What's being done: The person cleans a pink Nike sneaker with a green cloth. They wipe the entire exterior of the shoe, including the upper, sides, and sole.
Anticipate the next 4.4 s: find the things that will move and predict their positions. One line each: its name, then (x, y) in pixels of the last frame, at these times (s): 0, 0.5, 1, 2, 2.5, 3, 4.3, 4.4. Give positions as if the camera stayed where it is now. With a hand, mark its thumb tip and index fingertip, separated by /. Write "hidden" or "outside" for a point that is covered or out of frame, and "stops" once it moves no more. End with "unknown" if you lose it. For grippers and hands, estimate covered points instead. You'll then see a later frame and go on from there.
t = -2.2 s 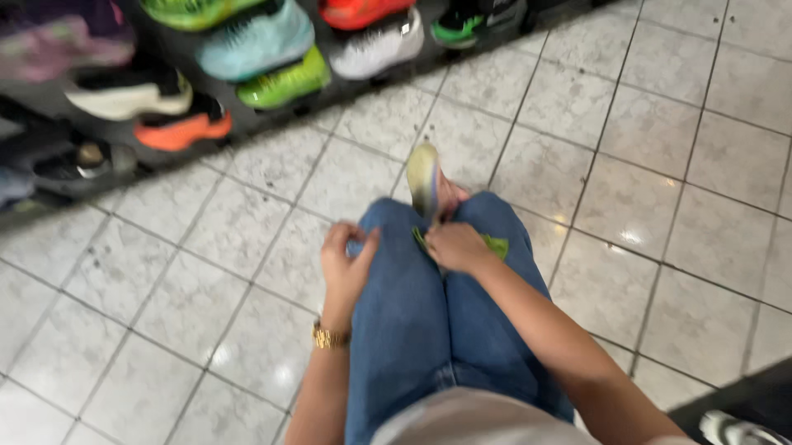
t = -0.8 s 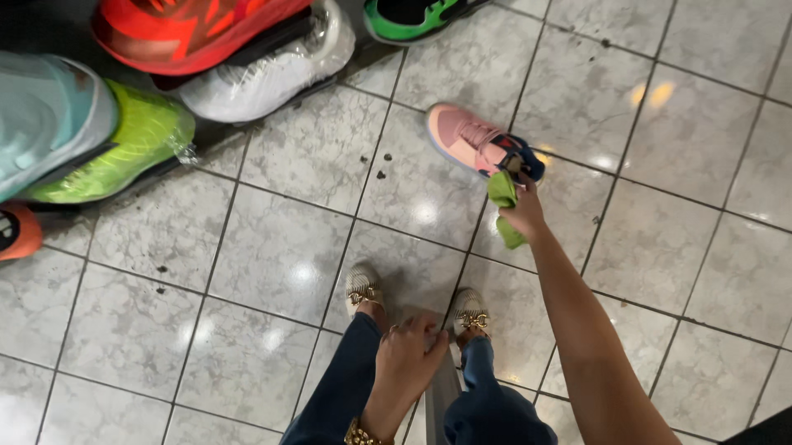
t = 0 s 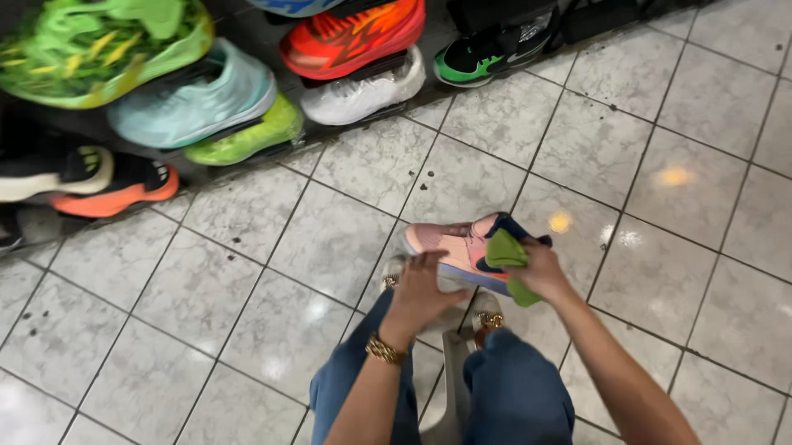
pink Nike sneaker: (470, 253) outside outside (484, 444) outside outside outside outside
green cloth: (510, 262) outside (450, 409) outside (556, 408) (562, 390) (431, 419) (522, 379)
left hand: (469, 296)/(446, 255) outside/(369, 430) (318, 421)/(354, 373) (346, 367)/(361, 377) (342, 394)/(372, 398) (343, 430)/(369, 426) outside/(350, 411) outside/(350, 410)
right hand: (500, 272)/(508, 256) outside outside/(442, 420) outside (556, 426)/(559, 423) (552, 409)/(573, 394) (457, 434)/(448, 426) (538, 402)/(543, 388)

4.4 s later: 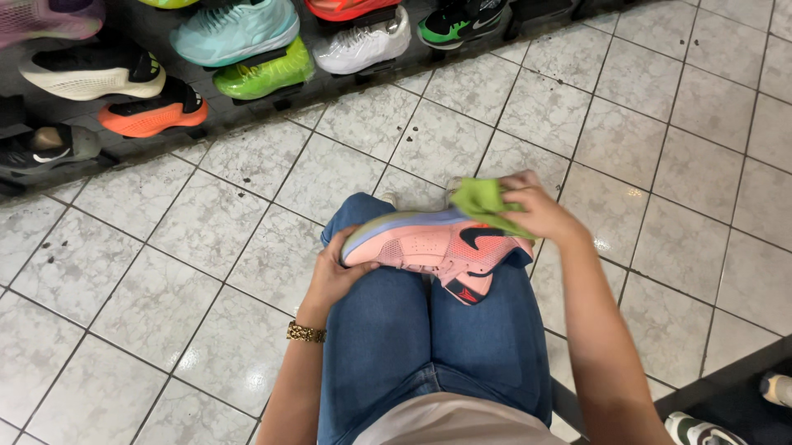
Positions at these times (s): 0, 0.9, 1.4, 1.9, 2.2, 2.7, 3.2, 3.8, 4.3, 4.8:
pink Nike sneaker: (436, 246) (439, 224) (415, 234) (415, 238) (421, 227) (430, 245) (435, 242) (439, 243) (446, 255) (446, 264)
green cloth: (486, 203) (534, 176) (400, 209) (443, 194) (356, 217) (528, 167) (485, 224) (465, 274) (358, 252) (563, 215)
left hand: (381, 267)/(362, 225) (359, 235)/(352, 208) (379, 289)/(340, 229) (376, 289)/(340, 233) (371, 287)/(335, 236) (377, 307)/(344, 238) (369, 248)/(339, 221) (363, 260)/(324, 224) (365, 284)/(325, 233) (375, 295)/(365, 265)
right hand: (498, 216)/(502, 209) (534, 174)/(534, 179) (407, 235)/(407, 233) (448, 218)/(465, 213) (363, 236)/(365, 232) (517, 186)/(529, 194) (490, 245)/(488, 235) (473, 279)/(464, 269) (368, 271)/(369, 256) (556, 220)/(561, 212)

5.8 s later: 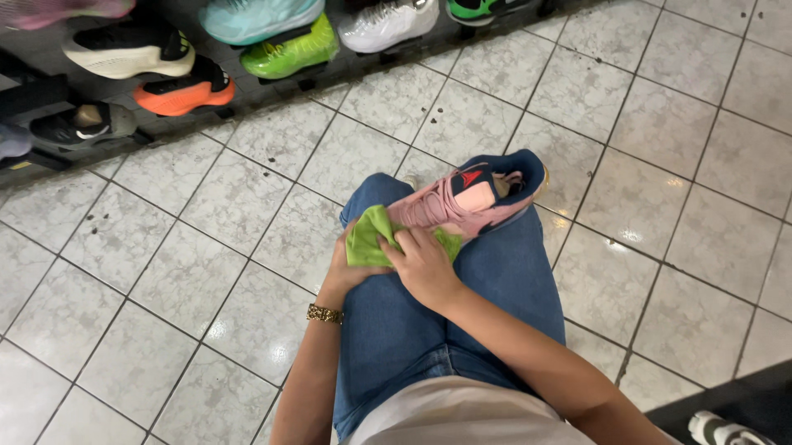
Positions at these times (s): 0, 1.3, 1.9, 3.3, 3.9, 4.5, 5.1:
pink Nike sneaker: (453, 205) (459, 239) (458, 231) (459, 202) (458, 203) (456, 189) (473, 198)
green cloth: (377, 239) (477, 203) (516, 181) (517, 188) (520, 188) (465, 220) (409, 223)
left hand: (396, 268)/(370, 213) (391, 240)/(354, 191) (391, 230)/(381, 199) (405, 225)/(390, 199) (404, 226)/(390, 198) (396, 220)/(388, 202) (409, 255)/(384, 202)
right hand: (392, 251)/(381, 240) (493, 219)/(485, 208) (528, 204)/(529, 185) (514, 212)/(531, 173) (528, 201)/(523, 176) (482, 224)/(472, 223) (404, 227)/(398, 214)

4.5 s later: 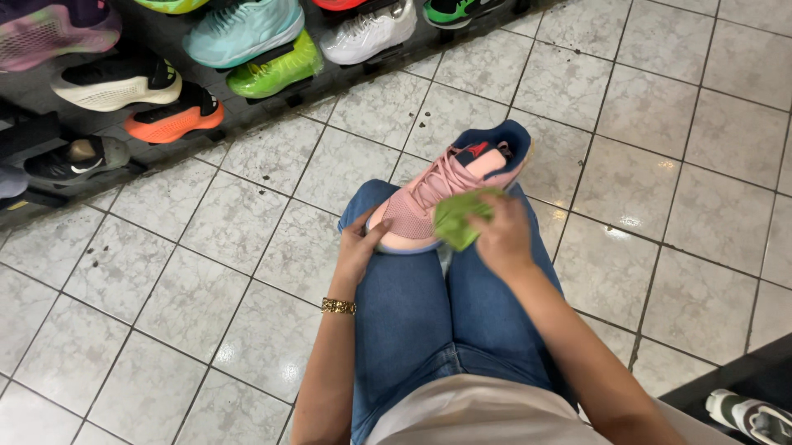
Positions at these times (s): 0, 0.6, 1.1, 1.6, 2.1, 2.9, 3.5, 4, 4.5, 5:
pink Nike sneaker: (448, 188) (466, 195) (460, 225) (470, 242) (481, 260) (476, 250) (464, 206) (470, 190) (462, 215) (496, 103)
green cloth: (460, 218) (404, 224) (591, 173) (560, 192) (443, 228) (557, 197) (564, 184) (447, 220) (559, 202) (600, 90)
left hand: (392, 223)/(382, 206) (408, 257)/(378, 206) (395, 258)/(389, 214) (401, 276)/(396, 217) (403, 291)/(397, 243) (406, 277)/(396, 225) (425, 266)/(403, 205) (416, 247)/(402, 201) (410, 270)/(382, 209) (437, 145)/(408, 78)
right hand: (477, 220)/(467, 220) (400, 229)/(393, 217) (584, 174)/(587, 167) (549, 183)/(554, 190) (445, 259)/(462, 259) (550, 197)/(545, 200) (548, 194)/(557, 187) (462, 224)/(458, 217) (532, 246)/(555, 183) (549, 136)/(598, 83)

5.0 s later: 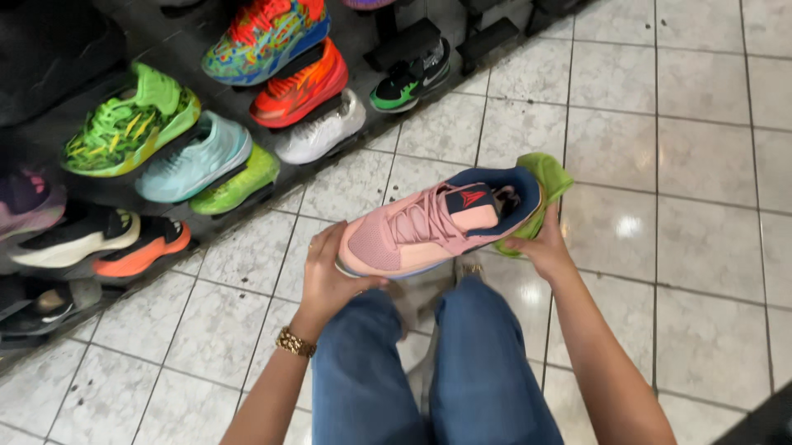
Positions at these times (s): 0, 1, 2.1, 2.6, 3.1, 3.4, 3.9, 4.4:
pink Nike sneaker: (441, 225) (429, 194) (456, 321) (472, 332) (460, 314) (459, 304) (466, 273) (460, 181)
green cloth: (542, 192) (515, 170) (542, 276) (396, 330) (538, 269) (546, 274) (449, 306) (535, 169)
left hand: (387, 283)/(345, 224) (381, 228)/(351, 198) (410, 349)/(382, 302) (414, 362)/(382, 304) (405, 336)/(379, 290) (409, 353)/(385, 309) (434, 334)/(415, 305) (424, 220)/(404, 186)
right hand: (503, 241)/(539, 182) (491, 183)/(515, 149) (535, 276)/(539, 268) (412, 346)/(405, 330) (541, 260)/(531, 263) (555, 252)/(537, 252) (461, 319)/(442, 303) (541, 153)/(541, 146)

